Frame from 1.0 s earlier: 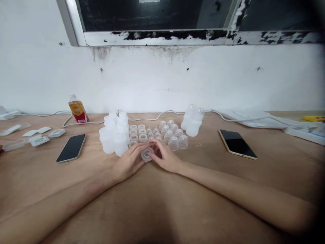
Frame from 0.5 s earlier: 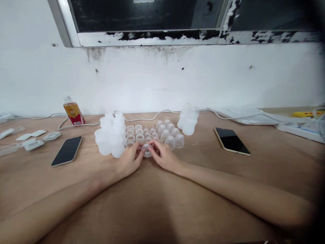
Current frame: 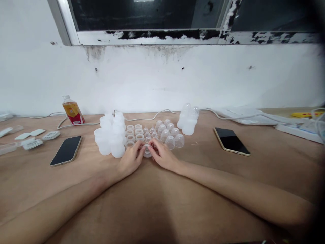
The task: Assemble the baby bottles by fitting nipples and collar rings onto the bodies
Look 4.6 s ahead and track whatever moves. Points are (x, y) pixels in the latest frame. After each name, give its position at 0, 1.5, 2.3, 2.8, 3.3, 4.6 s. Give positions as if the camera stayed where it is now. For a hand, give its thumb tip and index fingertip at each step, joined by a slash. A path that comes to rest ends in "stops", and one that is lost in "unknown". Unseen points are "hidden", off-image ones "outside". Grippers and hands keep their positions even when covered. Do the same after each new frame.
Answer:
clear collar ring with nipple: (147, 151) (146, 150) (147, 149) (148, 148) (148, 147) (156, 136)
frosted baby bottle body: (117, 145) (117, 145) (117, 145) (117, 145) (118, 145) (137, 145)
left hand: (145, 148)/(146, 150) (143, 153)/(146, 150) (144, 151)/(146, 148) (148, 151)/(147, 145) (118, 145)/(117, 133) (143, 148)/(137, 138)
right hand: (149, 148)/(150, 149) (150, 153)/(147, 148) (150, 150)/(147, 145) (149, 146)/(143, 142) (150, 141)/(144, 142) (161, 134)/(159, 131)

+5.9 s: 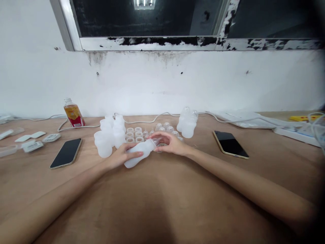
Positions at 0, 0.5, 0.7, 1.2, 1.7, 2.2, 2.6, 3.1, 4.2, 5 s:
clear collar ring with nipple: (152, 144) (151, 145) (149, 143) (150, 144) (152, 145) (151, 144) (153, 146) (153, 149) (146, 139) (142, 134)
frosted baby bottle body: (138, 154) (138, 151) (137, 148) (137, 149) (140, 149) (141, 150) (143, 148) (144, 150) (137, 147) (134, 143)
clear dome cap: hidden hidden hidden hidden hidden hidden hidden hidden (169, 145) (156, 131)
left hand: (143, 151)/(146, 149) (143, 156)/(144, 141) (142, 153)/(143, 140) (143, 154)/(144, 140) (144, 155)/(145, 139) (145, 155)/(145, 140) (142, 153)/(145, 140) (141, 155)/(146, 143) (141, 150)/(139, 140) (137, 146)/(135, 138)
right hand: (156, 150)/(150, 137) (152, 146)/(148, 142) (155, 150)/(147, 138) (154, 151)/(147, 139) (152, 143)/(150, 144) (149, 147)/(150, 144) (149, 139)/(154, 147) (150, 142)/(151, 153) (171, 146)/(166, 143) (162, 134)/(162, 129)

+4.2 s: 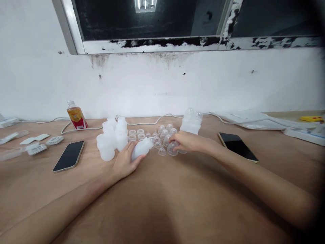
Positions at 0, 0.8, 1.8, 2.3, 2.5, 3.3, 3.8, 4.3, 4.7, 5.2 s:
clear collar ring with nipple: (149, 142) (145, 137) (148, 141) (149, 143) (150, 143) (154, 147) (157, 141) (187, 133) (206, 128) (206, 127)
frosted baby bottle body: (140, 150) (137, 147) (139, 150) (140, 151) (141, 152) (142, 162) (147, 151) (179, 144) (201, 139) (201, 139)
clear dome cap: (173, 148) (159, 134) (156, 136) (156, 140) (154, 141) (158, 143) (161, 137) (191, 128) (209, 122) (208, 122)
left hand: (144, 154)/(142, 144) (141, 150)/(138, 142) (143, 154)/(142, 144) (144, 155)/(143, 145) (144, 155)/(143, 145) (146, 156)/(150, 157) (151, 158)/(148, 143) (148, 160)/(150, 149) (150, 167)/(154, 157) (144, 188)/(152, 166)
right hand: (175, 149)/(169, 146) (166, 137)/(165, 132) (163, 140)/(161, 133) (163, 144)/(159, 136) (161, 144)/(157, 136) (160, 148)/(150, 136) (161, 143)/(154, 132) unknown

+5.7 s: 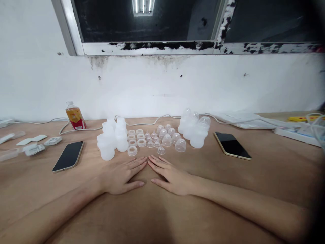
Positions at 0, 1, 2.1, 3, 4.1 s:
translucent collar ring: (132, 151) (136, 153) (143, 153) (145, 153) (149, 149)
clear silicone nipple: (161, 150) (160, 149) (158, 150) (156, 148) (150, 149)
left hand: (142, 185)/(149, 161) (138, 163)/(141, 154) (146, 156)/(146, 148) (147, 158)/(146, 147) (149, 155)/(147, 144)

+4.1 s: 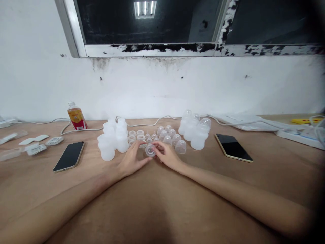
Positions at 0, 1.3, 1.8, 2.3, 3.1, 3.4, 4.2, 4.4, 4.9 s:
translucent collar ring: (150, 150) (146, 157) stops
clear silicone nipple: (151, 150) (147, 155) (147, 156) (147, 156) (147, 156) (147, 155) (146, 152) stops
left hand: (149, 156)/(148, 145) (146, 156)/(145, 156) (146, 159)/(145, 156) (146, 159)/(145, 156) (146, 158)/(145, 156) (146, 157)/(145, 155) (145, 153)/(146, 151) stops
right hand: (152, 149)/(149, 146) (150, 156)/(146, 153) (150, 159)/(146, 153) (149, 158)/(146, 153) (150, 161)/(145, 153) (150, 159)/(145, 152) (149, 152)/(146, 150) stops

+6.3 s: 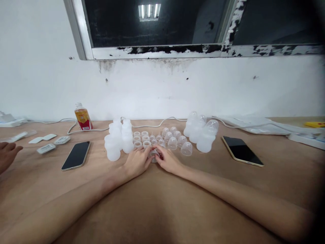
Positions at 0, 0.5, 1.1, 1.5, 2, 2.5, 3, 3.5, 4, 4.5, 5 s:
translucent collar ring: (154, 157) (155, 154) (156, 152) (164, 144) (163, 143) (168, 150) (166, 154) (166, 157) stops
clear silicone nipple: (154, 154) (156, 152) (157, 151) (165, 144) (164, 144) (172, 150) (173, 154) (173, 157) (171, 155) (171, 157) (172, 157)
frosted baby bottle body: (112, 148) (112, 148) (127, 155) (152, 155) (146, 148) (151, 154) (151, 156) (149, 160) (150, 158) stops
left hand: (154, 157)/(153, 153) (118, 136)/(109, 132) (132, 151)/(130, 144) (155, 157)/(155, 148) (150, 153)/(147, 149) (151, 160)/(153, 146) (151, 163)/(152, 150) (153, 159)/(155, 161) (152, 165)/(153, 152) stops
right hand: (156, 155)/(150, 151) (153, 154)/(151, 150) (154, 152)/(152, 149) (164, 142)/(162, 139) (167, 140)/(165, 138) (171, 153)/(169, 140) (170, 159)/(166, 147) (169, 164)/(165, 152) (167, 159)/(163, 148) (166, 156)/(163, 156) (164, 163)/(162, 154)

